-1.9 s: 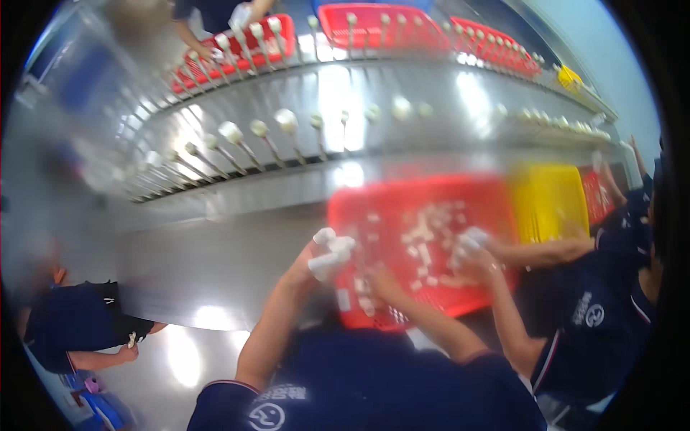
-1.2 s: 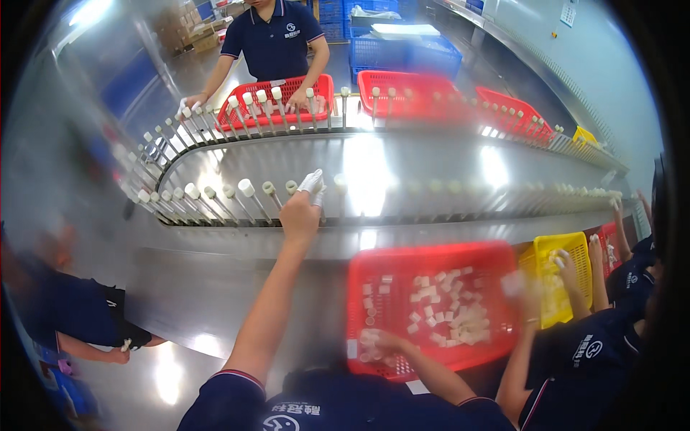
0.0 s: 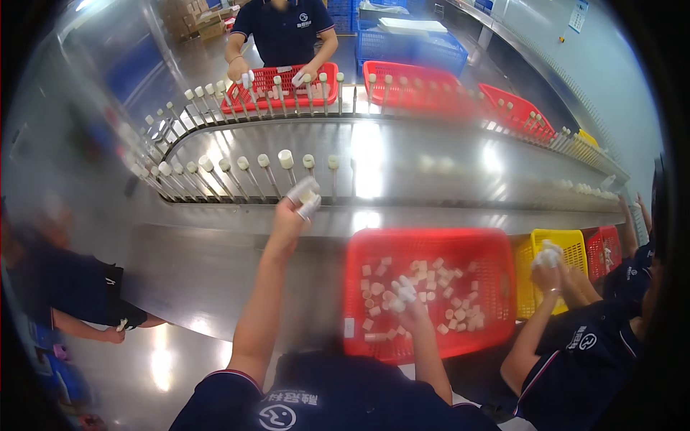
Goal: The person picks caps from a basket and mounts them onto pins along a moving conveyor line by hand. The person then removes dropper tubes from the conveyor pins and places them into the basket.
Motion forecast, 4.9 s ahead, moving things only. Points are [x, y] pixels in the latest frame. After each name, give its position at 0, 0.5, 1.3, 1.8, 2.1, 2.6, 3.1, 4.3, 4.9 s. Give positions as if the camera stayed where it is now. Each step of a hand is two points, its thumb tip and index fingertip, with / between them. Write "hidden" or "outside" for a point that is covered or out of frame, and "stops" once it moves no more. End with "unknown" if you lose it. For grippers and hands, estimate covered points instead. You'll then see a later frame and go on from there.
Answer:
handful of white caps: [397, 296] [377, 262] [327, 227] [277, 163] [291, 166] hidden hidden hidden hidden
white cap: [308, 198] [303, 154] hidden hidden hidden hidden hidden hidden hidden
white cap: hidden hidden hidden hidden [166, 279] [142, 195] [180, 167] hidden hidden
left hand: [316, 197]/[316, 185] [311, 165]/[304, 143] [318, 169]/[317, 163] [194, 299]/[203, 301] [169, 279]/[176, 272] [146, 199]/[143, 190] [185, 167]/[182, 156] [349, 257]/[350, 253] [352, 240]/[358, 242]
right hand: [402, 288]/[401, 278] [368, 269]/[377, 251] [332, 217]/[341, 220] [265, 168]/[279, 151] [284, 171]/[294, 158] [245, 256]/[244, 254] [223, 215]/[226, 208] [342, 287]/[350, 274] [350, 275]/[354, 271]

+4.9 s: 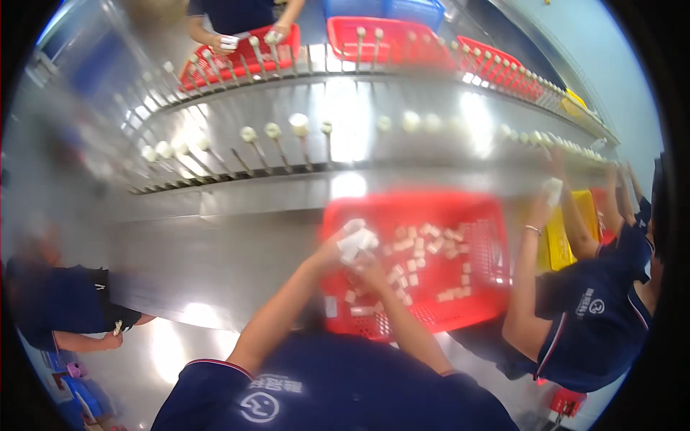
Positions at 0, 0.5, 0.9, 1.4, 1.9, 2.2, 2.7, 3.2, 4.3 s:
handful of white caps: [360, 250] [429, 217] [479, 182] [515, 170] [527, 145] [496, 97] hidden hidden hidden
white cap: hidden hidden [450, 184] [399, 107] hidden hidden hidden hidden hidden
white cap: hidden hidden hidden hidden hidden hidden [458, 228] [492, 119] hidden
left hand: [361, 229]/[370, 229] [361, 114]/[350, 93] [456, 185]/[446, 168] [411, 116]/[394, 102] [425, 99]/[418, 95] [470, 169]/[458, 159] [467, 232]/[459, 217] [497, 123]/[489, 114] [506, 244]/[503, 243]
right hand: [356, 263]/[360, 257] [438, 213]/[425, 207] [472, 192]/[478, 168] [514, 168]/[516, 156] [521, 146]/[524, 134] [494, 101]/[490, 85] [467, 110]/[461, 105] [550, 224]/[552, 219] [512, 126]/[510, 123]

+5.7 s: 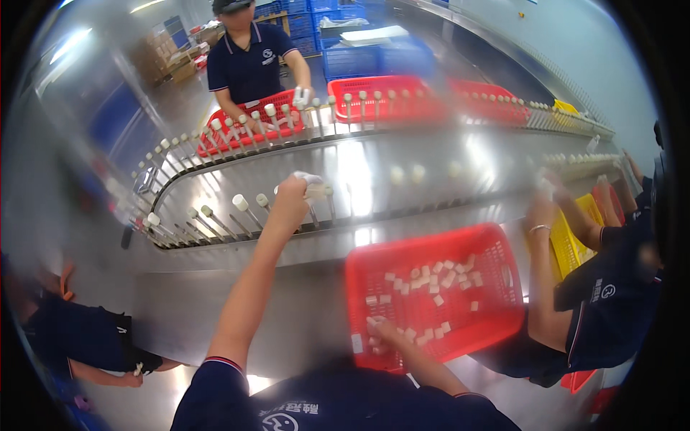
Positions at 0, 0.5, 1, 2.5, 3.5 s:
handful of white caps: hidden hidden [393, 323] [389, 286] [303, 184]
left hand: [315, 198]/[317, 180] [382, 168]/[377, 165] [399, 312]/[397, 295] [281, 201]/[271, 188] [271, 304]/[261, 290]
right hand: [371, 322]/[367, 326] [371, 335]/[366, 333] [388, 323]/[385, 318] [384, 292]/[395, 283] [303, 194]/[299, 184]

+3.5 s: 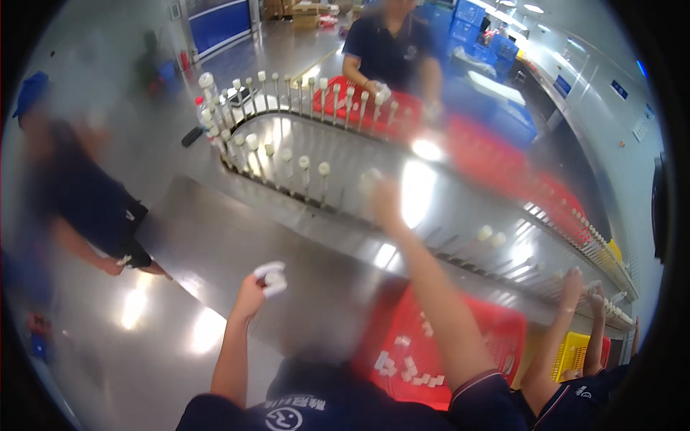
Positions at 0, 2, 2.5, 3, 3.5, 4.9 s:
red plastic basket: [440, 347] [440, 347] [480, 335] stops
handful of white caps: hidden hidden [455, 321] [401, 311] [443, 320] hidden
left hand: [283, 285]/[281, 267] [470, 338]/[476, 322] [448, 330]/[451, 325] [422, 307]/[426, 304] [431, 305]/[440, 292] [471, 294]/[466, 286]
right hand: [367, 193]/[368, 181] [499, 323]/[500, 320] [454, 318]/[455, 318] [396, 305]/[392, 305] [444, 319]/[440, 308] [523, 243]/[523, 240]

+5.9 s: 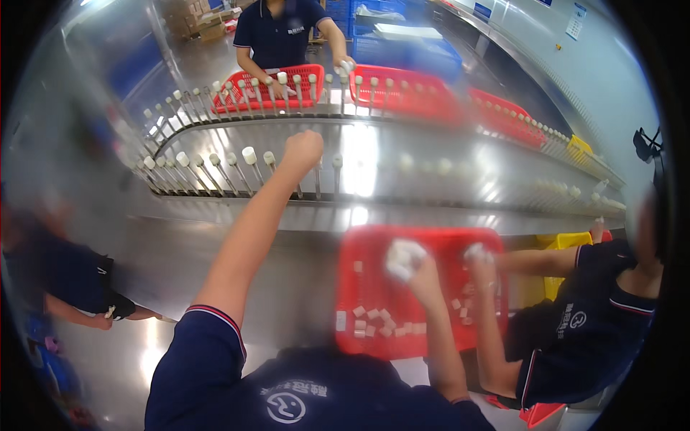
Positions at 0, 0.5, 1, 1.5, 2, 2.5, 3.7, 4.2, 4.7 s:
handful of white caps: [402, 259] [430, 175] [482, 157] [475, 177] [492, 166] hidden hidden hidden hidden
white cap: hidden [329, 275] [358, 244] [422, 191] [471, 146] hidden hidden hidden hidden
left hand: [310, 152]/[310, 149] [334, 268]/[337, 265] [362, 249]/[357, 234] [417, 145]/[414, 142] [475, 152]/[470, 141] [501, 169]/[498, 166] [502, 230]/[500, 227] [494, 165]/[489, 160] [499, 188]/[497, 176]
right hand: [390, 262]/[395, 245] [427, 176]/[431, 167] [473, 161]/[472, 151] [469, 177]/[470, 172] [482, 172]/[485, 163] [531, 260]/[531, 256] [520, 236]/[521, 232] [532, 183]/[529, 181] [520, 171]/[522, 167]

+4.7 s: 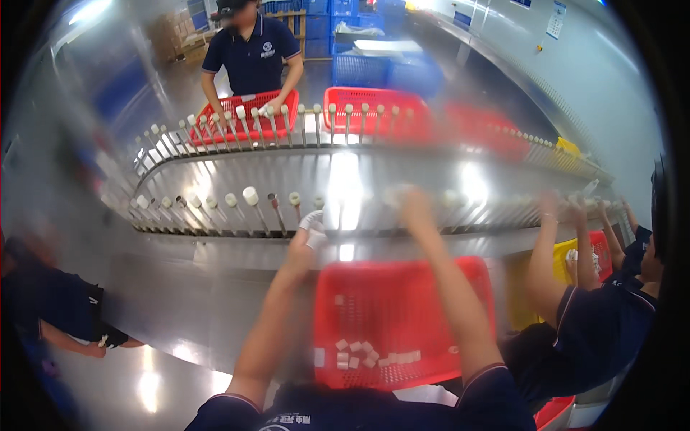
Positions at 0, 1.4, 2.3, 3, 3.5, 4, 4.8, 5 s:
handful of white caps: [355, 353] [355, 353] [390, 353] [374, 384] [426, 386] [480, 402] outside outside
white cap: hidden hidden [441, 281] [364, 303] [459, 242] hidden hidden hidden
left hand: [323, 235]/[322, 215] [403, 335]/[402, 329] [443, 290]/[440, 281] [370, 308]/[356, 289] [473, 264]/[458, 231] outside unknown
right hand: [389, 200]/[395, 192] [416, 211]/[410, 198] [422, 335]/[414, 328] [393, 396]/[387, 391] [473, 414]/[458, 404] outside unknown

